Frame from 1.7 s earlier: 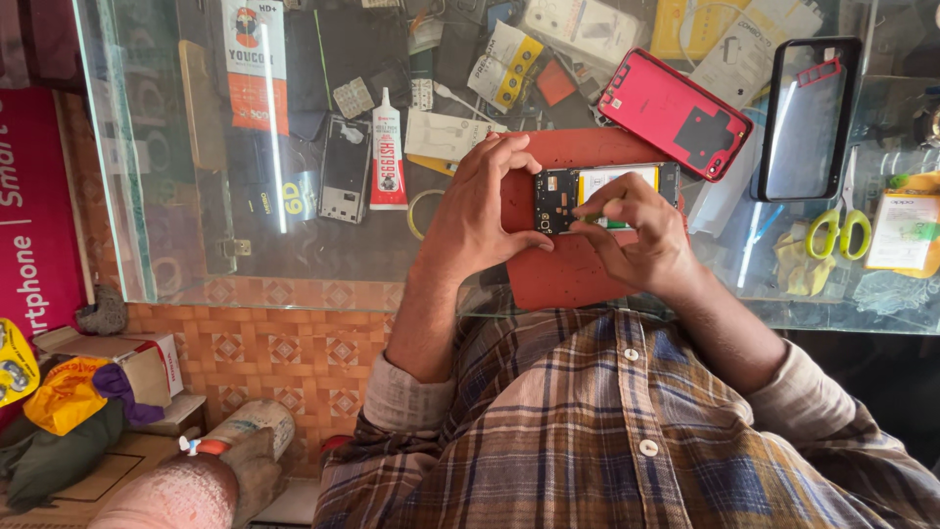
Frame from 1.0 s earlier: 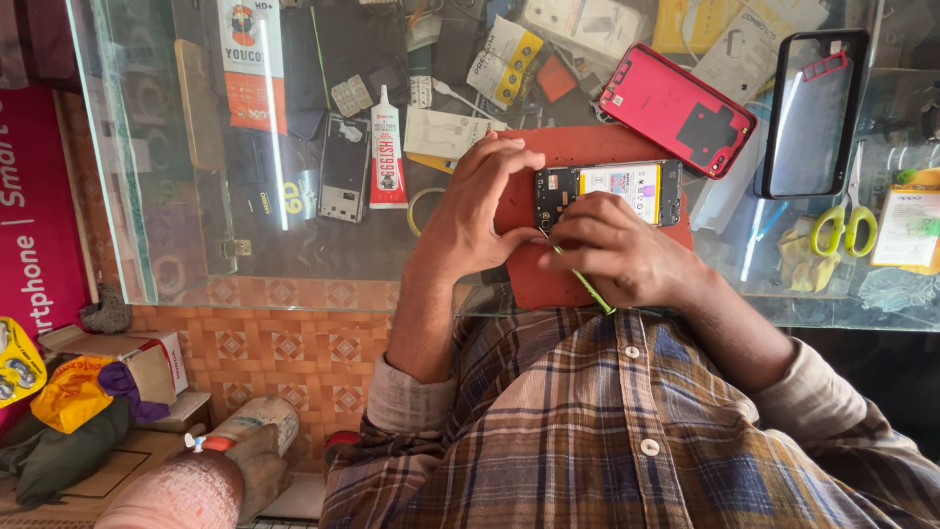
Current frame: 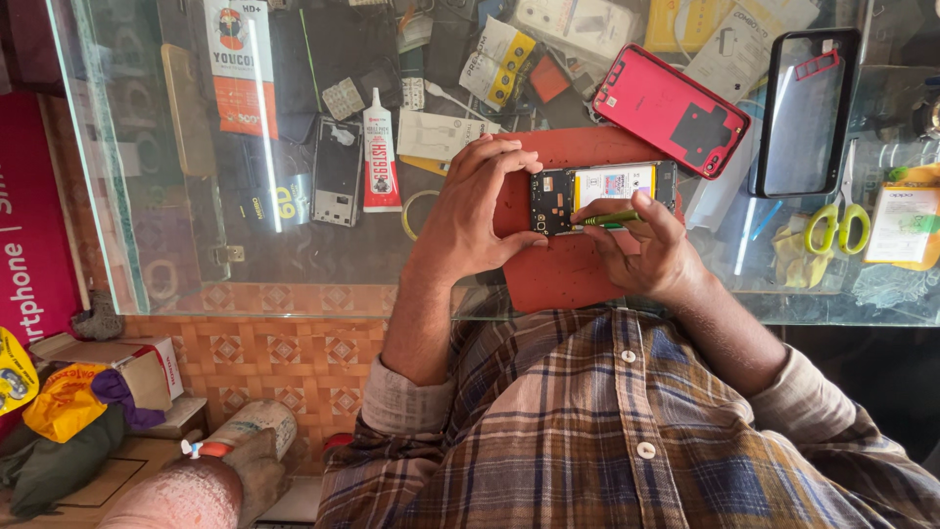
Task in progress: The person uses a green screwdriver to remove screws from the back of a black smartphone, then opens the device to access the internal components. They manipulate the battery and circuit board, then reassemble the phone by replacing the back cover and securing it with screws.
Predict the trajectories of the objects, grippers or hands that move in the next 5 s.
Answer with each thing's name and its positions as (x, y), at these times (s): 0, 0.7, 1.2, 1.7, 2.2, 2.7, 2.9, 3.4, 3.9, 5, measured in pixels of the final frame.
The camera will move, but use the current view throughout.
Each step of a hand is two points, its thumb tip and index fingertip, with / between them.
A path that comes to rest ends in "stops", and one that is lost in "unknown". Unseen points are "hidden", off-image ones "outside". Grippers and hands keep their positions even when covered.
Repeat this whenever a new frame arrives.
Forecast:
green screwdriver: (613, 219) (534, 286) (496, 264) (549, 282) (575, 159) (555, 183) (541, 207) (547, 183) (559, 167) (583, 157)
left hand: (545, 245)/(532, 163) (550, 237)/(531, 162) (502, 198)/(520, 158) (528, 221)/(509, 170) (544, 244)/(520, 165) (548, 243)/(520, 167) (547, 240)/(507, 148) (548, 239)/(507, 151) (544, 237)/(520, 159) (551, 239)/(530, 152)
right hand: (592, 230)/(637, 201) (577, 248)/(551, 232) (547, 290)/(511, 257) (565, 272)/(546, 256) (555, 186)/(595, 154) (541, 195)/(556, 184) (550, 224)/(551, 218) (542, 196)/(545, 180) (541, 184)/(560, 151) (579, 172)/(609, 132)

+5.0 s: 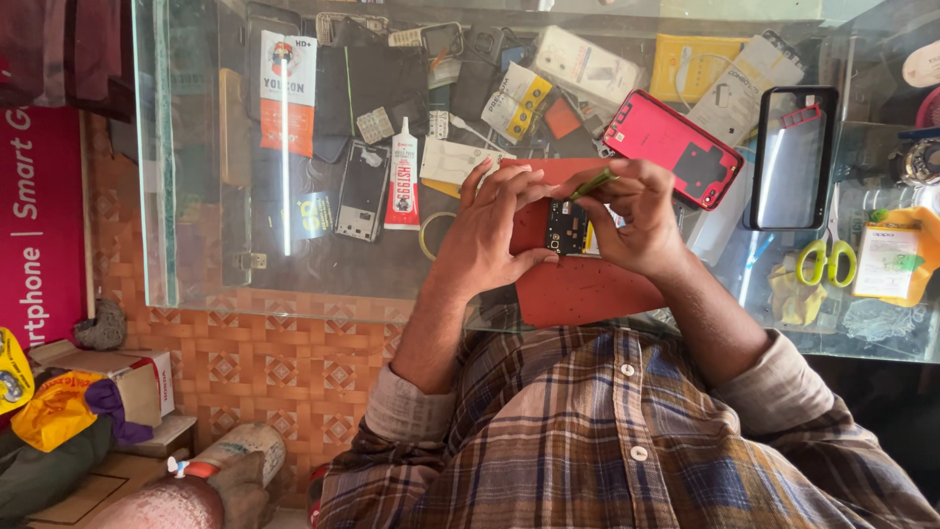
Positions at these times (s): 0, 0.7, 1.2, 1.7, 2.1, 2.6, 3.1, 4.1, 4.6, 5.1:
green screwdriver: (590, 185) (577, 240) (568, 234) (559, 228) (580, 238) (562, 216) (552, 230) (590, 188) (584, 178) (559, 197)
left hand: (557, 261)/(542, 178) (556, 260)/(546, 180) (549, 251)/(537, 174) (545, 258)/(533, 179) (548, 261)/(538, 191) (542, 259)/(537, 188) (553, 260)/(533, 176) (548, 239)/(545, 198) (553, 245)/(545, 199) (557, 267)/(545, 196)
right hand: (585, 201)/(615, 163) (566, 236)/(574, 219) (561, 252)/(553, 247) (555, 254)/(562, 238) (541, 236)/(550, 202) (540, 246)/(566, 208) (554, 245)/(561, 223) (584, 209)/(618, 163) (574, 201)/(611, 160) (552, 207)/(559, 182)

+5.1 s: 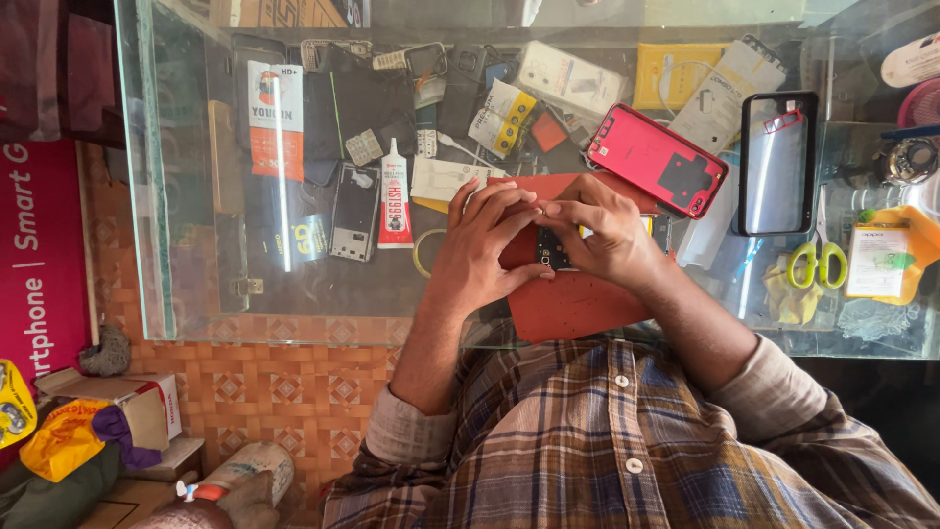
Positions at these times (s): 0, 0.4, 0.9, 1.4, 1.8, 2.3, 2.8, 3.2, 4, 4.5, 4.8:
green screwdriver: (549, 210) (550, 206) (551, 202) (556, 198) (559, 196) (574, 236) (560, 245) (565, 257) (552, 253) (541, 253) (541, 254)
left hand: (552, 278)/(536, 209) (548, 280)/(528, 217) (548, 278)/(533, 213) (550, 276)/(536, 207) (551, 278)/(538, 210) (548, 280)/(542, 190) (544, 275)/(541, 189) (542, 269)/(538, 191) (532, 272)/(538, 204) stops
right hand: (544, 219)/(548, 196) (553, 224)/(549, 219) (539, 209)/(554, 179) (548, 227)/(553, 205) (549, 209)/(569, 175) (567, 254)/(597, 217) (555, 264)/(576, 231) (535, 268)/(536, 254) (532, 262)/(540, 232) (539, 273)/(551, 252) (541, 278)/(540, 262)

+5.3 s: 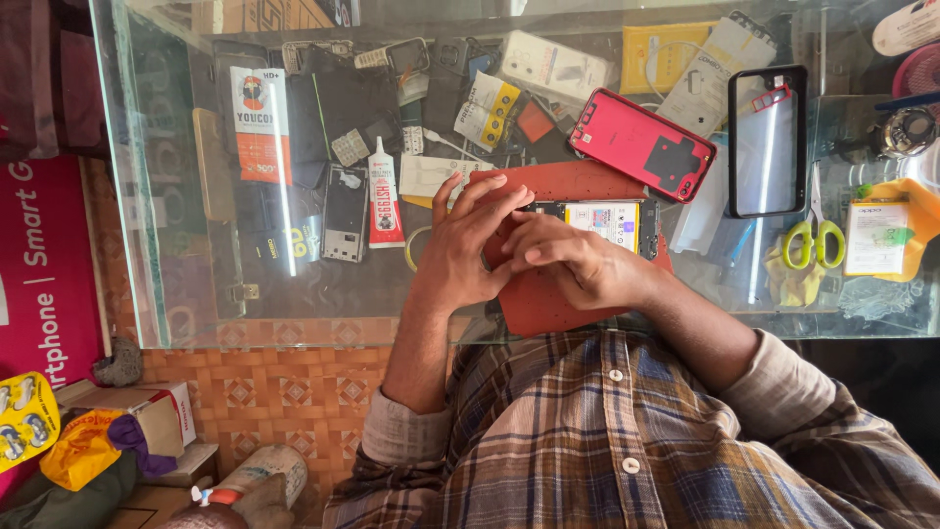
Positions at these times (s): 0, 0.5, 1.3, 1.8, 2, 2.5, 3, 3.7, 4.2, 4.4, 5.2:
black smartphone with exposed battery: (596, 226) (598, 226) (590, 235) (586, 251) (586, 243) (607, 176) (613, 162) (574, 205) (566, 250) stops
green screwdriver: (531, 247) (531, 248) (691, 221) (602, 161) (605, 152) (662, 185) (672, 162) (601, 260) (607, 197) (591, 207) (561, 225)
red phone back cover: (642, 145) (642, 145) (642, 145) (594, 126) (572, 117) (579, 113) stops
black circuit board cover plate: hidden hidden (543, 240) (541, 252) (541, 240) hidden hidden (549, 165) (570, 201) stops
left hand: (517, 258)/(526, 190) (518, 262)/(525, 191) (540, 273)/(546, 209) (537, 284)/(531, 243) (536, 275)/(537, 230) (567, 151)/(554, 141) (606, 194)/(578, 108) (546, 207)/(521, 159) (554, 239)/(544, 174) (557, 239)/(548, 173) (558, 232)/(549, 170)
right hand: (554, 268)/(530, 257) (526, 260)/(540, 231) (656, 243)/(678, 188) (623, 160)/(609, 154) (618, 156)/(603, 140) (631, 210)/(661, 202) (651, 183)/(646, 194) (602, 256)/(613, 228) (594, 229)/(597, 178) (584, 230)/(579, 183) (581, 231)/(582, 183)

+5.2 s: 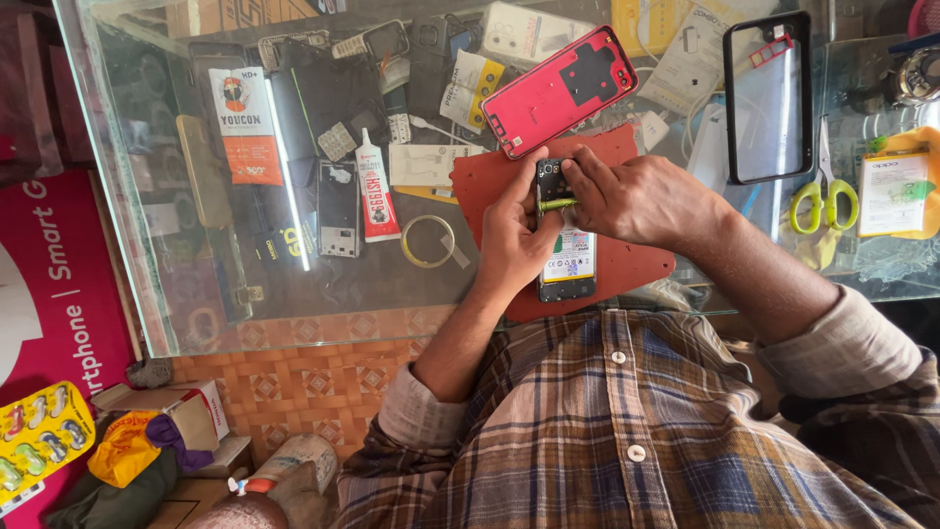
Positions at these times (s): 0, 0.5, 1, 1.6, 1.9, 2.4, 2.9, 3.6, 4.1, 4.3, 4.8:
green screwdriver: (558, 204) (578, 189) (557, 202) (583, 154) (647, 140) (614, 162) (601, 169) (588, 172) (590, 173) (577, 183) (587, 163)
right hand: (580, 209)/(577, 159) (580, 210)/(566, 154) (579, 206)/(572, 155) (614, 186)/(589, 153) (621, 164)/(628, 145) (592, 179)/(651, 147) (581, 191)/(635, 164) (572, 197)/(614, 171) (561, 213)/(597, 177) (581, 202)/(598, 189) (563, 192)/(608, 148)

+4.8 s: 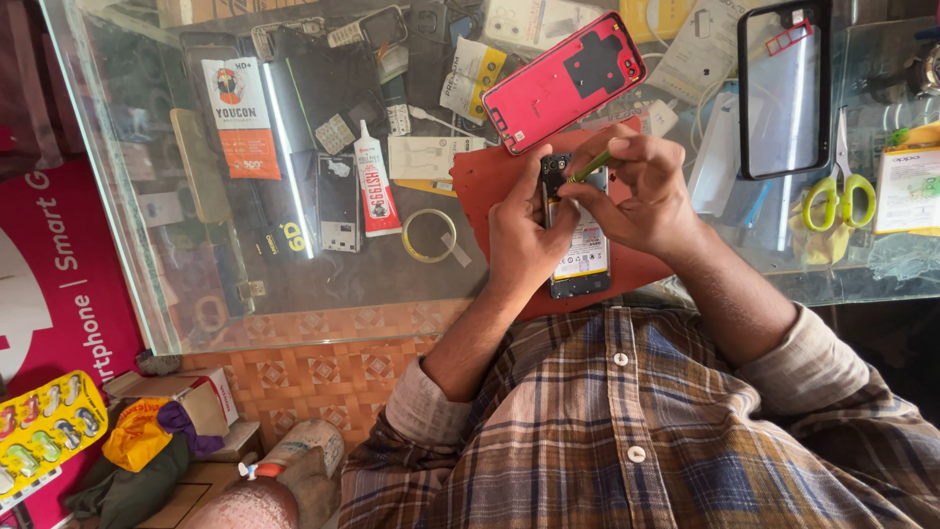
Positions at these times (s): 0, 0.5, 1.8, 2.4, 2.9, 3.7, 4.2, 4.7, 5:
black smartphone with exposed battery: (579, 226) (578, 223) (578, 220) (581, 242) (590, 241) (593, 247) (599, 254) (599, 256) (599, 266)
green screwdriver: (592, 166) (636, 123) (633, 77) (696, 128) (736, 127) stops
black circuit board cover plate: (564, 173) (575, 174) (588, 77) (592, 70) stops
left hand: (568, 200)/(547, 143) (570, 201)/(546, 144) (567, 196)/(551, 150) (562, 226)/(564, 197) (574, 255)/(571, 200) (577, 249)/(576, 213) (587, 268)/(581, 233) (593, 272)/(590, 227) (587, 265)/(575, 220)
right hand: (568, 187)/(614, 144) (630, 174)/(649, 82) (623, 78)/(635, 75) (675, 147)/(677, 145) (627, 226)/(632, 211) (629, 239)/(643, 232) (628, 256)/(653, 220) (651, 236)/(654, 227) (649, 233)/(651, 233)

